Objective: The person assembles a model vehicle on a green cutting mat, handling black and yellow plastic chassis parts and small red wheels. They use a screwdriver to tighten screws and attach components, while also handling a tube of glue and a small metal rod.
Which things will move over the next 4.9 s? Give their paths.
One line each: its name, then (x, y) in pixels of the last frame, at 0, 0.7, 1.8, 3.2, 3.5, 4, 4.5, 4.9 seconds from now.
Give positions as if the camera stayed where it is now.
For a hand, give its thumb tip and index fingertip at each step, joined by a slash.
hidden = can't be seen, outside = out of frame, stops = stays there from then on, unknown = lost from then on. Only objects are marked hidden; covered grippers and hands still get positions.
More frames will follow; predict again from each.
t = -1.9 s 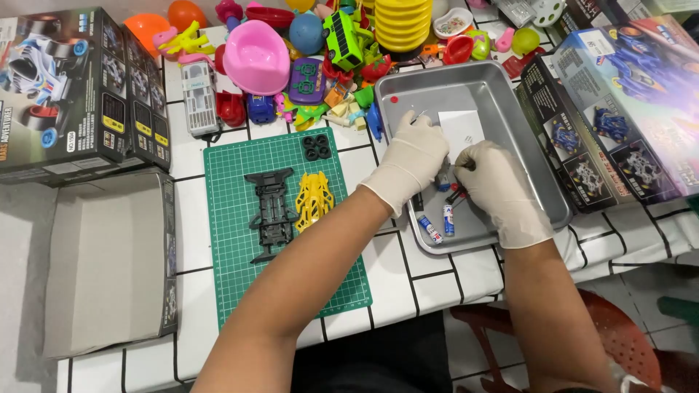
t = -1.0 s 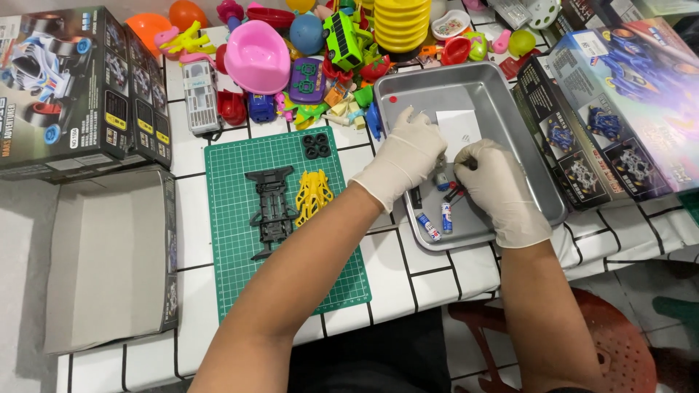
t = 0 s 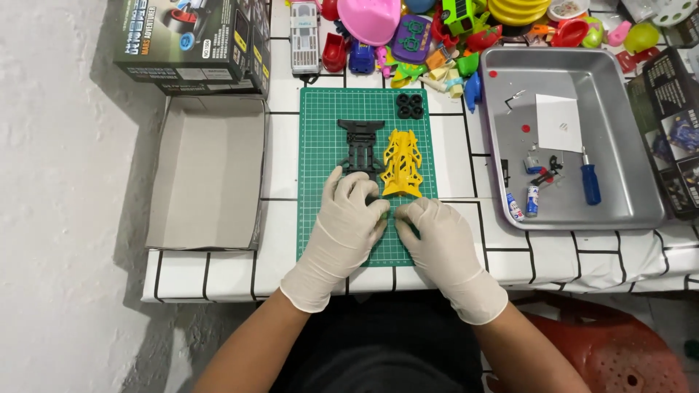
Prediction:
small motor with blue cap: (532, 165) (532, 165) (532, 165) hidden (534, 164) (529, 168) (431, 211) (420, 203)
left hand: (384, 218)/(382, 209) (385, 215)/(379, 210) (386, 208)/(386, 203) (369, 199)/(378, 198) (376, 201)/(378, 198) (380, 202)/(381, 199) (428, 219)/(419, 199) (418, 215)/(408, 200)
right hand: (401, 222)/(399, 219) (399, 220)/(397, 212) (401, 218)/(398, 206) (522, 188)/(529, 172) (530, 174)/(546, 166) (526, 179)/(528, 161) (427, 221)/(419, 205) (414, 214)/(420, 187)

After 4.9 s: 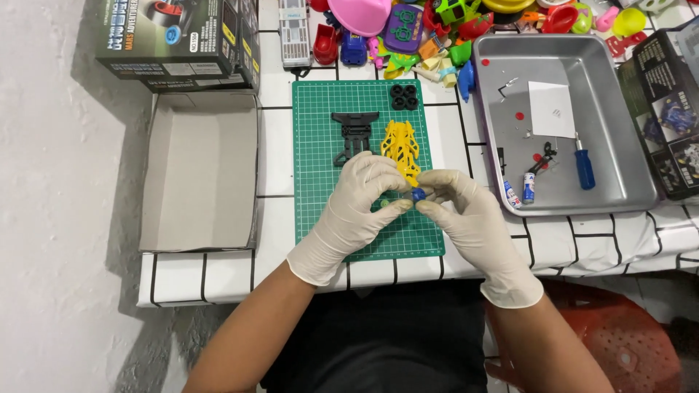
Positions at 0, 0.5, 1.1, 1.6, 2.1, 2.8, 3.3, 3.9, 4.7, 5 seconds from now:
small motor with blue cap: (418, 194) (412, 195) (405, 195) (405, 196) (404, 200) (398, 204) (397, 205) (396, 204) (393, 196) (393, 203)
left hand: (417, 206)/(406, 192) (391, 180)/(388, 174) (389, 181)/(385, 178) (390, 191)/(391, 182) (405, 210)/(394, 192) (405, 207)/(394, 195) (405, 207)/(396, 196) (407, 202)/(397, 191) (409, 207)/(397, 192) (405, 208)/(404, 191)
right hand: (413, 205)/(418, 178) (406, 201)/(411, 188) (400, 200)/(403, 186) (402, 199)/(403, 187) (397, 203)/(400, 191) (399, 193)/(408, 227) (398, 195)/(406, 229) (397, 200)/(406, 229) (389, 214)/(405, 183) (404, 204)/(402, 189)

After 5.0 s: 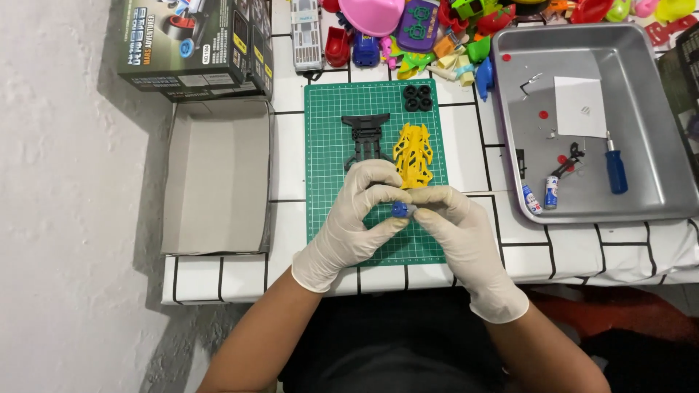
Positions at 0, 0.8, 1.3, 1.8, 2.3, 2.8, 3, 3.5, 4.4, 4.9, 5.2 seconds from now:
small motor with blue cap: (402, 210) (414, 210) stops
black car chassis: (366, 140) (366, 140) (366, 152) (366, 151) (367, 153) (365, 154) (373, 154) stops
left hand: (412, 218)/(411, 199) (386, 207)/(385, 174) (380, 200)/(379, 169) (377, 199)/(379, 168) (377, 201)/(379, 169) (390, 196)/(373, 150) (388, 183)/(352, 118) (417, 125)/(352, 59) (310, 140)/(398, 76) (550, 132)/(550, 122) (542, 121)/(540, 118)
right hand: (413, 211)/(411, 195) (417, 218)/(414, 210) (394, 201)/(388, 161) (410, 190)/(398, 161) (415, 189)/(398, 165) (410, 183)/(412, 158) (386, 248)/(389, 227) (341, 318)/(337, 315) (399, 295)/(391, 292) (587, 146)/(599, 168) (564, 132)/(560, 127)

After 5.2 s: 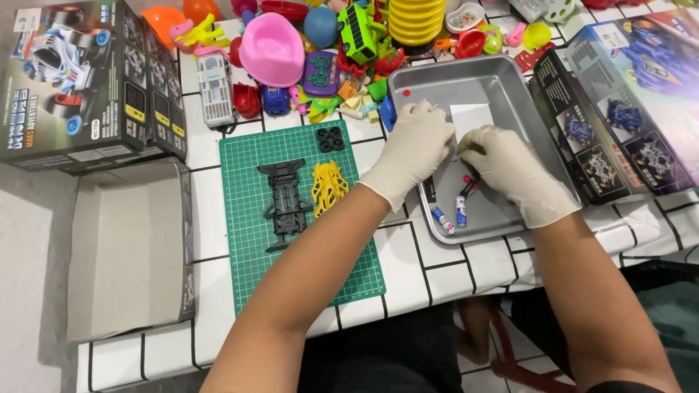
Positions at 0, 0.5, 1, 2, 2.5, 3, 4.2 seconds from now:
left hand: (445, 146)/(442, 144) (443, 139)/(442, 140) (446, 147)/(443, 146) (250, 208)/(249, 213) (252, 258)/(251, 260) (256, 265)/(251, 259) (243, 269)/(237, 268)
right hand: (463, 154)/(460, 150) (460, 152)/(458, 151) (492, 178)/(488, 175) (494, 174)/(482, 175) (294, 275)/(284, 271) (263, 266)/(259, 264) (269, 276)/(260, 264)

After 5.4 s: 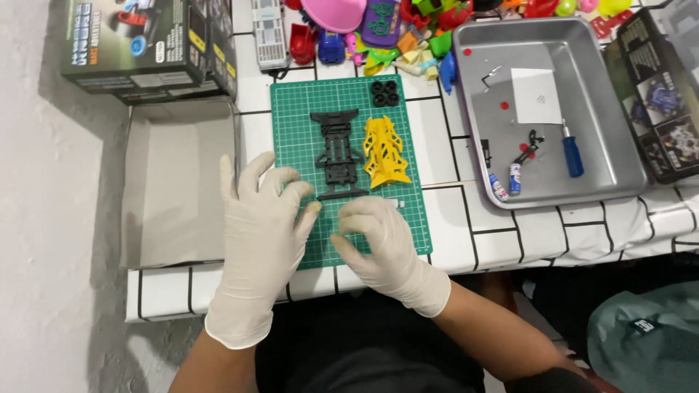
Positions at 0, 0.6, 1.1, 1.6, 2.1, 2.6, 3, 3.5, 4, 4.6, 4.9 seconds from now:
slim black plastic lever: (524, 156) (524, 156) (514, 137) (501, 114) (486, 87) (410, 92) (362, 94) (315, 97) (309, 95) stops
small black ring clip: (533, 136) (533, 136) (532, 119) (531, 100) (530, 78) (325, 91) stops
left hand: (316, 204)/(306, 195) (525, 130)/(521, 124) (506, 167)/(517, 139) (523, 147)/(527, 142) (488, 62)/(484, 65) (299, 68)/(297, 73) (301, 88)/(295, 86) (289, 86)/(283, 85) (437, 80)/(422, 86) (491, 153)/(480, 133) (485, 138)/(486, 134)
right hand: (329, 230)/(339, 229) (566, 128)/(561, 124) (547, 135)/(542, 136) (554, 136)/(545, 136) (540, 82)/(539, 79) (337, 86)/(340, 86) (330, 90)/(335, 89) (346, 96)/(349, 92) (534, 65)/(538, 84) (551, 142)/(541, 134) (547, 140)/(539, 138)

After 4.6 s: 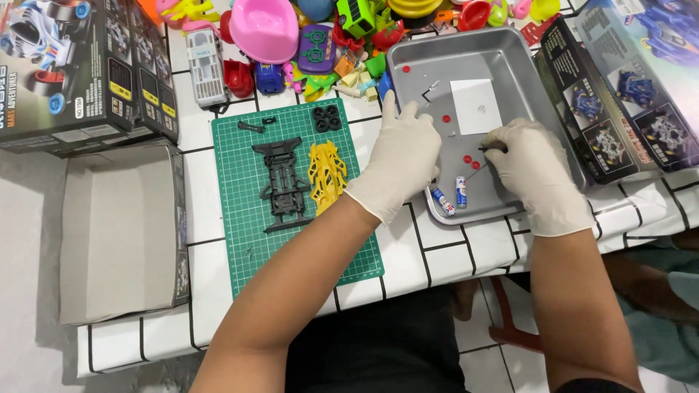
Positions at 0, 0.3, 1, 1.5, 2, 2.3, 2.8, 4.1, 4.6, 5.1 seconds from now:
flat black plastic cover: hidden hidden (401, 128) (340, 124) (292, 120) stops
tiny black plastic piece: (483, 148) (482, 148) (457, 122) (333, 131) hidden hidden hidden hidden hidden hidden
small red wheel: (406, 69) (406, 69) (406, 69) (406, 69) (406, 69) (406, 69) (406, 69) (402, 29) hidden hidden
small red wheel: (446, 119) (446, 119) (446, 119) (446, 119) (446, 119) (446, 119) hidden (476, 136) hidden hidden
small red wheel: (475, 165) (475, 165) (475, 165) (475, 165) (475, 165) (475, 165) (475, 165) (475, 165) (482, 165) (489, 164)
left hand: (434, 169)/(423, 150) (424, 156)/(428, 150) (417, 133)/(382, 114) (311, 112)/(273, 110) (277, 96)/(242, 89) (239, 114)/(227, 114) (354, 97)/(348, 105) (429, 61)/(428, 66) (468, 153)/(465, 153) (468, 156)/(470, 155)
right hand: (493, 152)/(485, 144) (491, 149)/(485, 147) (463, 127)/(459, 122) (337, 135)/(338, 132) (312, 130)/(307, 128) (286, 130)/(285, 126) (410, 113)/(409, 107) (486, 139)/(483, 143) (474, 167)/(477, 163) (490, 170)/(493, 164)

